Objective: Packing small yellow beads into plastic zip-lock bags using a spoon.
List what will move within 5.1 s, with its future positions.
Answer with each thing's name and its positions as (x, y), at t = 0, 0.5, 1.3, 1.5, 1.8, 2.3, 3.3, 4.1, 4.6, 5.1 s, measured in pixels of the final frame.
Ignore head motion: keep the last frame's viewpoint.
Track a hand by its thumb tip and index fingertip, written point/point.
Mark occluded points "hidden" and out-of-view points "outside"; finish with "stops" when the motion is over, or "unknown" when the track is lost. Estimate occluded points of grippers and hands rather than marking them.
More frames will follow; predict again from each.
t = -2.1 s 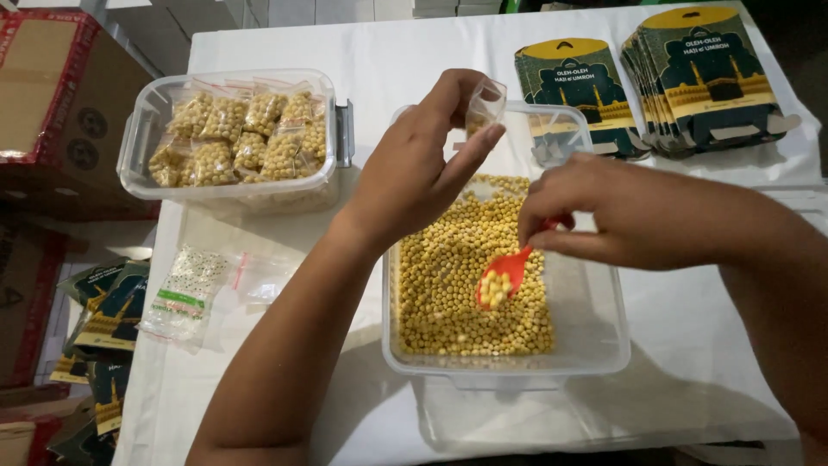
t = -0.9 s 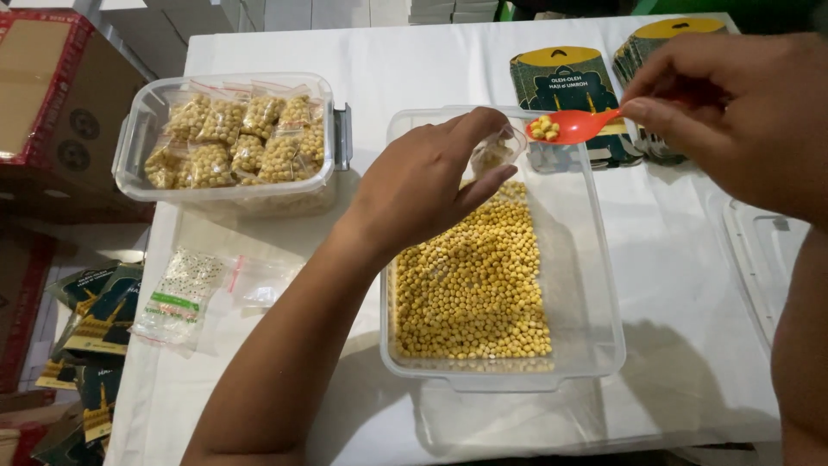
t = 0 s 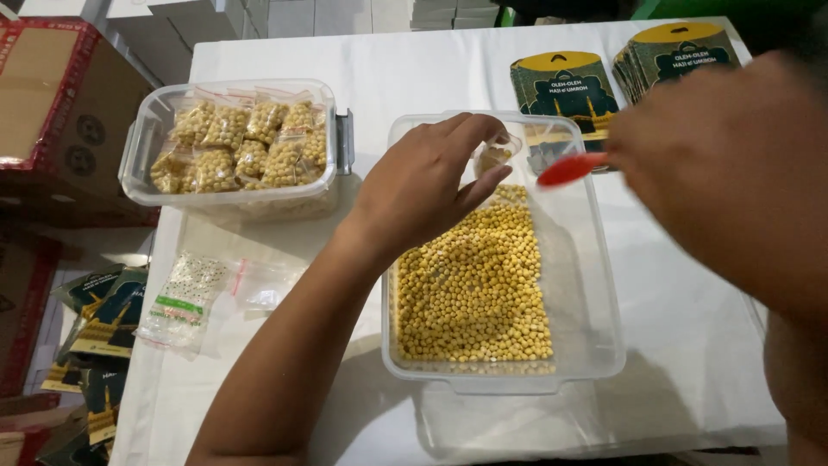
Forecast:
red plastic spoon: (589, 163) (471, 283) (602, 142) (591, 122) (581, 161) (476, 289) stops
left hand: (508, 170)/(500, 140) (510, 166)/(502, 139) (515, 170)/(499, 139) (518, 171)/(502, 136) (515, 168)/(491, 138) (513, 182)/(477, 140) (501, 139)/(493, 147) (490, 131)/(481, 139) (498, 147)/(490, 148) (501, 153)/(493, 148)
right hand: (608, 148)/(625, 164) (515, 250)/(497, 248) (627, 129)/(628, 128) (622, 107)/(633, 103) (607, 145)/(604, 152) (509, 165)/(508, 145) (510, 141)/(512, 150) (520, 133)/(523, 138) (517, 145)/(517, 149) (510, 155)/(518, 158)

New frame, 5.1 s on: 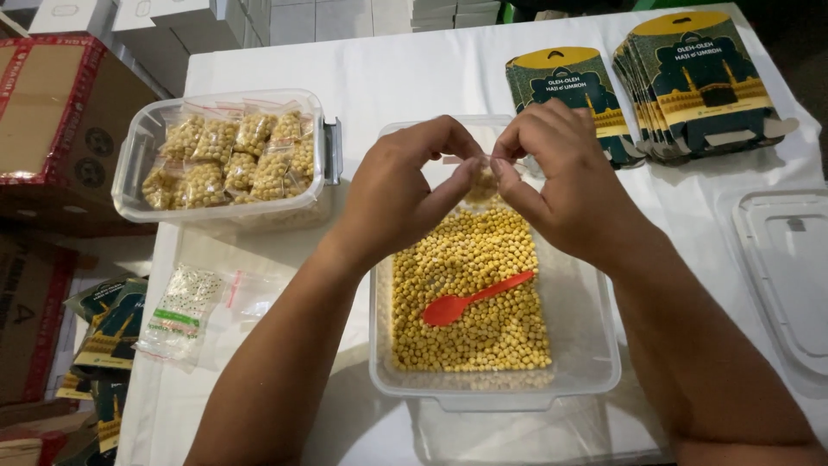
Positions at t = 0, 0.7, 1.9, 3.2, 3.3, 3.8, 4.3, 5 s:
small clear zip-lock bag: (481, 183) (344, 97) (168, 180) stops
left hand: (483, 166)/(476, 160) (346, 96)/(294, 49) (239, 264)/(222, 228) (450, 184)/(460, 178) (465, 168)/(480, 162) (511, 180)/(461, 196) (507, 183)/(481, 202) (494, 189)/(476, 189)
right hand: (494, 167)/(503, 168) (490, 165)/(492, 147) (475, 194)/(481, 153) (497, 194)/(494, 170) (508, 162)/(507, 162) (500, 174)/(501, 172) (488, 195)/(508, 195) (502, 181)/(515, 188)

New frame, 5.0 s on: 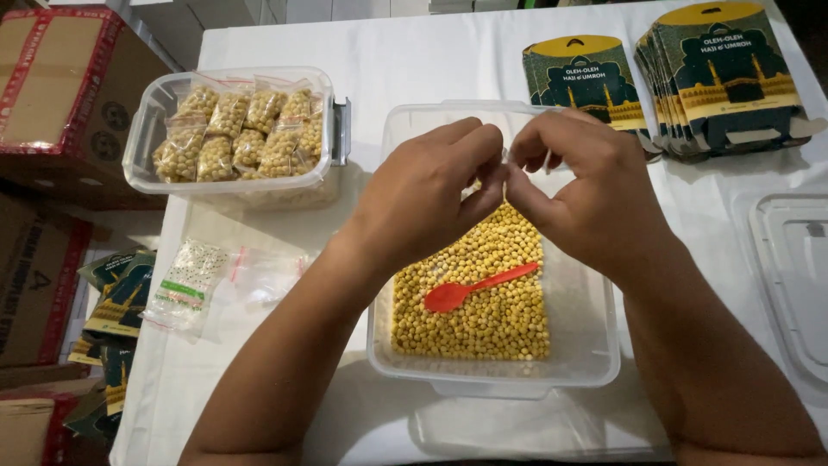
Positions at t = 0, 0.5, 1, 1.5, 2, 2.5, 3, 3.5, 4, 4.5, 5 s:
red plastic spoon: (475, 287) (475, 287) (475, 287) (467, 291) (467, 322) (440, 284) (473, 280) (575, 211) (606, 170) (601, 170) (518, 268)
small clear zip-lock bag: (505, 166) (516, 150) (518, 159) (492, 132) (492, 134) (488, 128) (492, 130) (488, 164) (496, 184) (496, 191) (490, 154)
left hand: (502, 173)/(483, 173) (516, 176)/(522, 119) (519, 177)/(527, 132) (508, 158)/(496, 109) (508, 162)/(495, 114) (505, 157)/(490, 95) (507, 158)/(496, 106) (507, 192)/(505, 141) (517, 213)/(515, 159) (522, 220)/(515, 170) (517, 168)/(504, 132)
right hand: (511, 166)/(523, 174) (523, 155)/(533, 156) (510, 153)/(529, 139) (519, 266)/(514, 274) (503, 313)/(503, 318) (461, 286)/(462, 286) (489, 269)/(498, 281) (602, 206)/(611, 208) (636, 164)/(657, 167) (626, 162)/(650, 164) (546, 264)/(533, 263)

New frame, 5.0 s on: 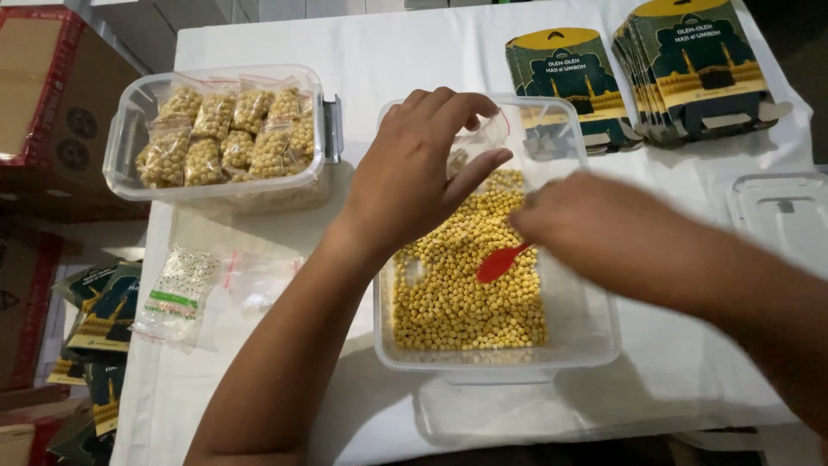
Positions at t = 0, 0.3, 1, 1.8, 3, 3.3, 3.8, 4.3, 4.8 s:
red plastic spoon: (510, 255) (477, 316) (601, 149) (591, 133) (554, 210) (601, 133) (581, 139) (488, 263) (467, 287)
small clear zip-lock bag: (480, 142) (487, 136) (489, 160) (487, 170) (484, 151) (486, 162) (484, 165) (487, 135) (479, 115)
left hand: (508, 155)/(493, 120) (508, 159)/(495, 114) (518, 186)/(498, 136) (515, 194)/(500, 138) (517, 175)/(497, 124) (518, 187)/(500, 138) (518, 187)/(498, 140) (508, 158)/(485, 120) (502, 137)/(481, 94)
right hand: (537, 250)/(524, 250) (514, 296)/(511, 309) (629, 145)/(623, 143) (622, 131)/(662, 157) (585, 206)/(569, 200) (633, 122)/(631, 121) (604, 127)/(620, 130) (528, 266)/(508, 258) (493, 272)/(492, 285)

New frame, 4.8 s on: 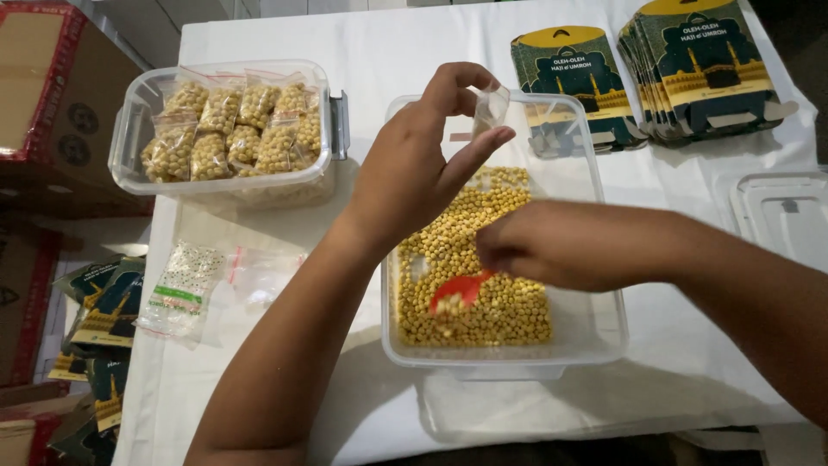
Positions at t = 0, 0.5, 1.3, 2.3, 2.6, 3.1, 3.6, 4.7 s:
red plastic spoon: (472, 285) (588, 174) (587, 135) (488, 279) (553, 221) (599, 125) (556, 178) (482, 246)
small clear zip-lock bag: (488, 113) (489, 154) (493, 163) (490, 121) (485, 144) (495, 159) (490, 145) (492, 141)
left hand: (510, 134)/(489, 92) (525, 179)/(503, 125) (529, 190)/(508, 135) (514, 140)/(495, 96) (523, 163)/(505, 121) (531, 185)/(508, 132) (517, 167)/(492, 122) (481, 116)/(475, 125)
right hand: (498, 271)/(497, 284) (630, 172)/(615, 172) (621, 118)/(669, 144) (518, 272)/(518, 283) (587, 217)/(576, 222) (640, 109)/(635, 107) (593, 167)/(586, 179) (519, 110)/(520, 117)

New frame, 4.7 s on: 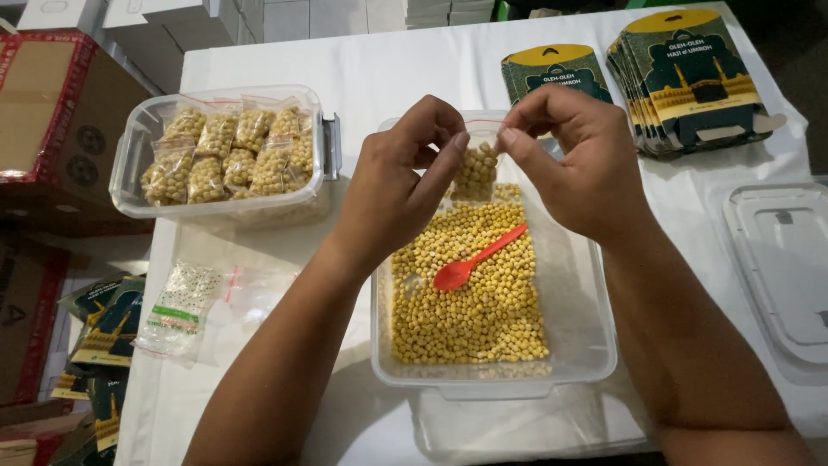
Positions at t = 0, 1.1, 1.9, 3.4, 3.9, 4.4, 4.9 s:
small clear zip-lock bag: (476, 163) (307, 91) (272, 149) (283, 164) stops
small clear zip-lock bag: hidden hidden hidden (272, 317) (418, 201) (494, 157) (487, 151)
left hand: (463, 139)/(459, 147) (276, 49)/(277, 57) (283, 160)/(275, 138) (254, 312)/(254, 309) (409, 191)/(415, 184) (503, 159)/(465, 176) (488, 149)/(465, 180)
right hand: (502, 132)/(503, 138) (465, 175)/(472, 164) (459, 196)/(467, 188) (474, 194)/(479, 185) (469, 215)/(468, 201) (491, 157)/(491, 161) (481, 170)/(490, 173)

